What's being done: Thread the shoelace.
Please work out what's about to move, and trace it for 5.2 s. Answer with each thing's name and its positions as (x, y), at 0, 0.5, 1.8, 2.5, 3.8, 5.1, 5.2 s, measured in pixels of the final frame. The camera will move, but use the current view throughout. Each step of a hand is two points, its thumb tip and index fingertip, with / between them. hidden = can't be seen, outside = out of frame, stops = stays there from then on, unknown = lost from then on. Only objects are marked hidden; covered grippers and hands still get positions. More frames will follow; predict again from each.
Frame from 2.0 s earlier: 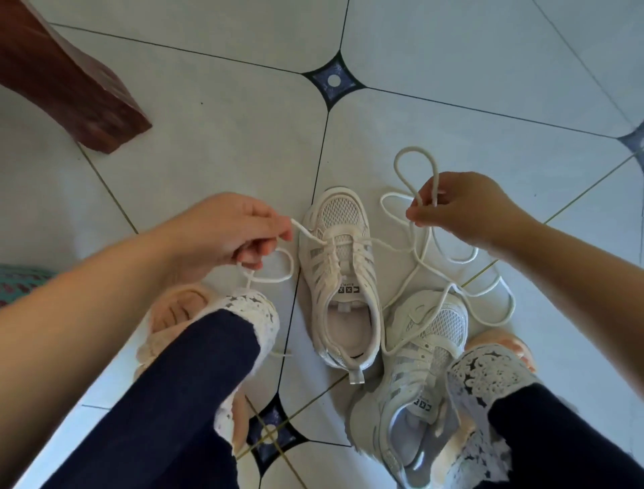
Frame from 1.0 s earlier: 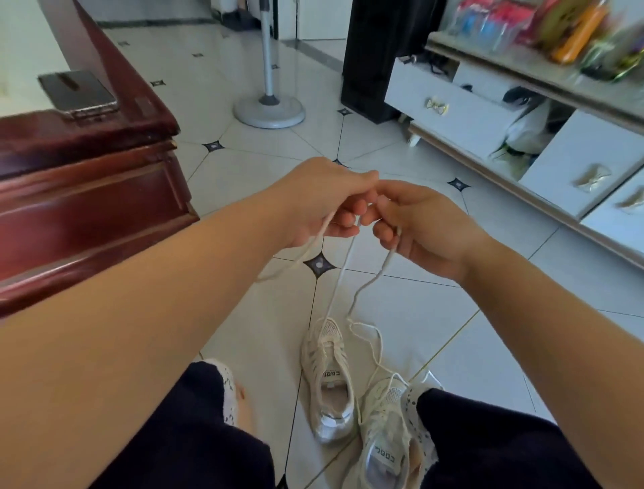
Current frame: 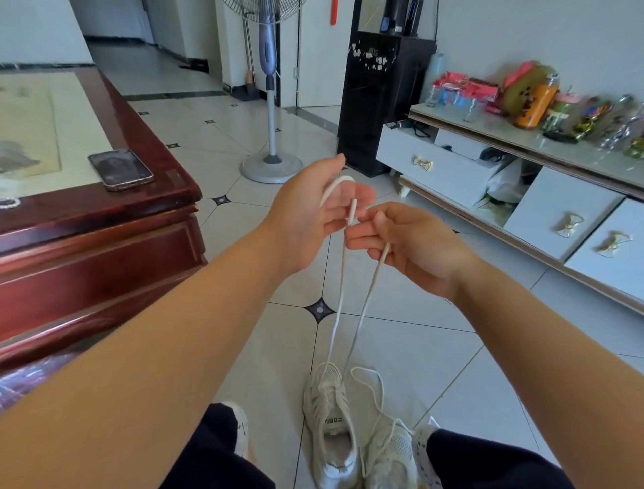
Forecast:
white shoelace: (343, 267) (306, 322) (331, 387) (325, 390) (315, 393) (312, 393) (309, 385)
left hand: (346, 160)/(371, 193) (347, 252)/(347, 245) (329, 395)/(320, 384) (322, 399)/(317, 402) (313, 400)/(317, 397) (320, 405)/(316, 404) (317, 398)/(314, 396)
right hand: (372, 215)/(355, 220) (380, 221)/(367, 226) (339, 384)/(344, 388) (346, 373)/(335, 376) (319, 400)/(321, 390) stops

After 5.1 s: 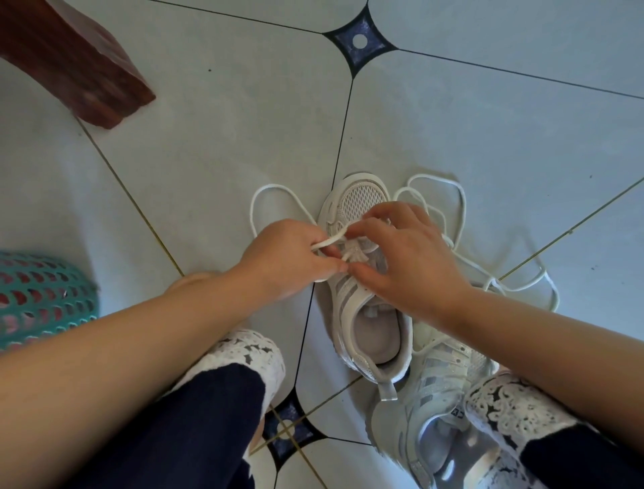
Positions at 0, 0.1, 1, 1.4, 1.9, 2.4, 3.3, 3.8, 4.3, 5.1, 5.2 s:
white shoelace: (335, 238) (329, 222) (317, 238) (334, 235) (312, 246) (343, 239) (324, 242) (341, 236) (365, 237) (383, 242) (383, 243)
left hand: (350, 260)/(342, 262) (343, 247)/(338, 250) (309, 213)/(309, 216) (359, 263)/(333, 260) (300, 269)/(295, 245) (354, 250)/(344, 253) (311, 268)/(313, 266) (354, 259)/(346, 238) (358, 224)/(369, 231) (380, 241)/(379, 248) (382, 241)/(379, 248)
right hand: (346, 263)/(346, 230) (347, 261)/(347, 230) (349, 262)/(349, 233) (348, 262)/(351, 232) (351, 263)/(349, 229) (351, 262)/(355, 228) (354, 266)/(368, 207) (351, 265)/(371, 204) (374, 261)/(386, 223) (392, 253)/(385, 232) (393, 254)/(384, 231)

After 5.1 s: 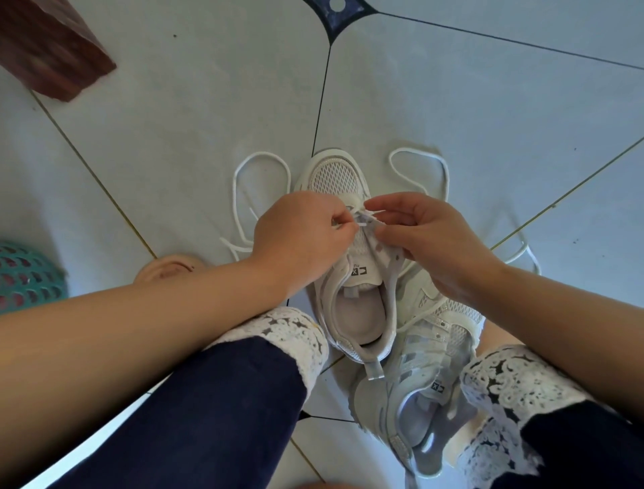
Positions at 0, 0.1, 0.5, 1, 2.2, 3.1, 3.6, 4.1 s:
white shoelace: (360, 217) (361, 217) (365, 215) (364, 214) (396, 212) (371, 213) (395, 211) (351, 212)
left hand: (358, 215)/(357, 223) (359, 215)/(357, 223) (363, 212)/(363, 221) (360, 215)/(365, 222) (379, 236)/(371, 210) (381, 239)/(361, 194) (375, 250)/(347, 184) (347, 240)/(341, 183)
right hand: (370, 228)/(362, 206) (372, 229)/(362, 205) (375, 223)/(365, 207) (368, 227)/(372, 221) (463, 153)/(459, 155) (357, 221)/(359, 203) (475, 175)/(476, 178) (369, 210)/(367, 204)

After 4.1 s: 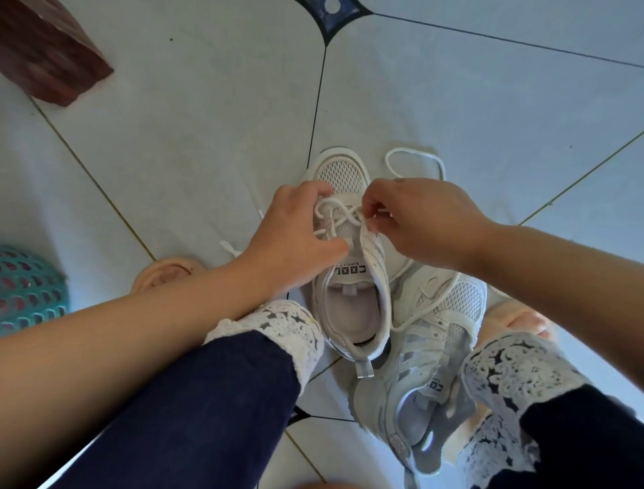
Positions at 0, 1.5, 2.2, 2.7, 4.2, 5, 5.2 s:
white shoelace: (347, 213) (346, 213) (340, 210) (334, 210) (338, 209) (336, 210) (329, 207)
white mesh sneaker: (348, 257) (342, 255) (340, 253) (341, 252) (335, 249) stops
left hand: (343, 241)/(337, 184) (305, 229)/(332, 218) (326, 231)/(334, 212) (332, 232)/(332, 212) (336, 224)/(334, 216) (332, 218)/(333, 215) (329, 212)/(333, 213)
right hand: (366, 210)/(363, 204) (376, 235)/(362, 227) (359, 241)/(364, 233) (348, 224)/(340, 226) (353, 208)/(349, 204) (343, 212)/(342, 213) (334, 206)/(333, 207)

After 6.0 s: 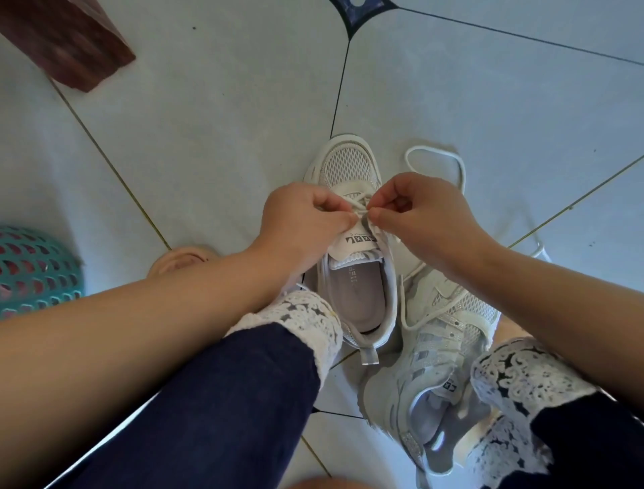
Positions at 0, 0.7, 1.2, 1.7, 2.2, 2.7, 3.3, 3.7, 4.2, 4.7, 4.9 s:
white shoelace: (359, 207) (354, 206) (349, 207) (335, 203) (307, 215) (374, 207) (338, 220) (382, 206) (344, 225) (337, 210) (330, 200)
left hand: (361, 216)/(358, 213) (350, 216)/(349, 212) (344, 214)/(349, 207) (327, 191)/(325, 205) (267, 130)/(269, 136) (380, 217)/(365, 202) (269, 221)/(254, 230) (382, 213)/(372, 204) (288, 285)/(281, 275) (314, 133)/(324, 144) (274, 75)/(292, 85)
right hand: (366, 210)/(370, 210) (361, 211)/(363, 213) (350, 215)/(348, 202) (342, 213)/(331, 201) (361, 218)/(352, 204) (375, 219)/(383, 173) (377, 219)/(395, 169) (376, 221)/(392, 174) (376, 219)/(389, 176) (374, 221)/(372, 198) (373, 221)/(369, 204)

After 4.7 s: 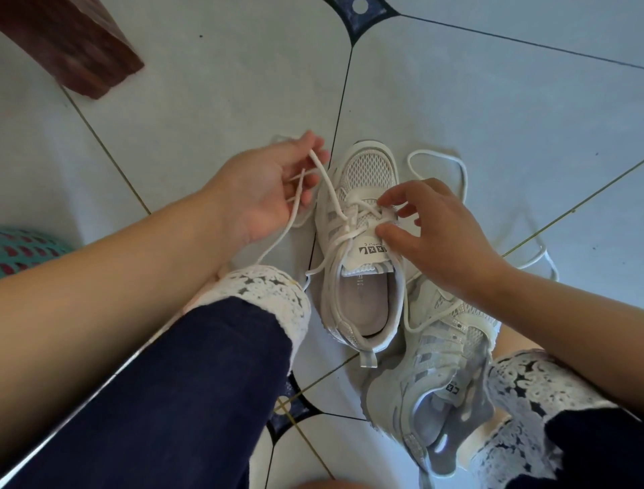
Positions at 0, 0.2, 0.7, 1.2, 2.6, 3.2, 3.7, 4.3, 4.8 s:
white shoelace: (340, 214) (333, 204) (383, 203) (332, 223) (357, 205) (376, 217) (369, 219) (367, 216) (374, 215)
left hand: (317, 139)/(327, 149) (278, 83)/(296, 92) (371, 221)/(374, 242) (353, 133)/(366, 138) (337, 195)/(343, 198) (365, 210)/(370, 205) (353, 209)/(352, 210) (354, 203)/(355, 205) (367, 212)/(370, 215)
right hand: (376, 224)/(374, 201) (375, 224)/(371, 207) (379, 147)/(355, 148) (332, 247)/(323, 255) (380, 202)/(365, 199) (367, 231)/(377, 202) (378, 229)/(369, 213) (382, 222)/(380, 216) (381, 219)/(380, 213)

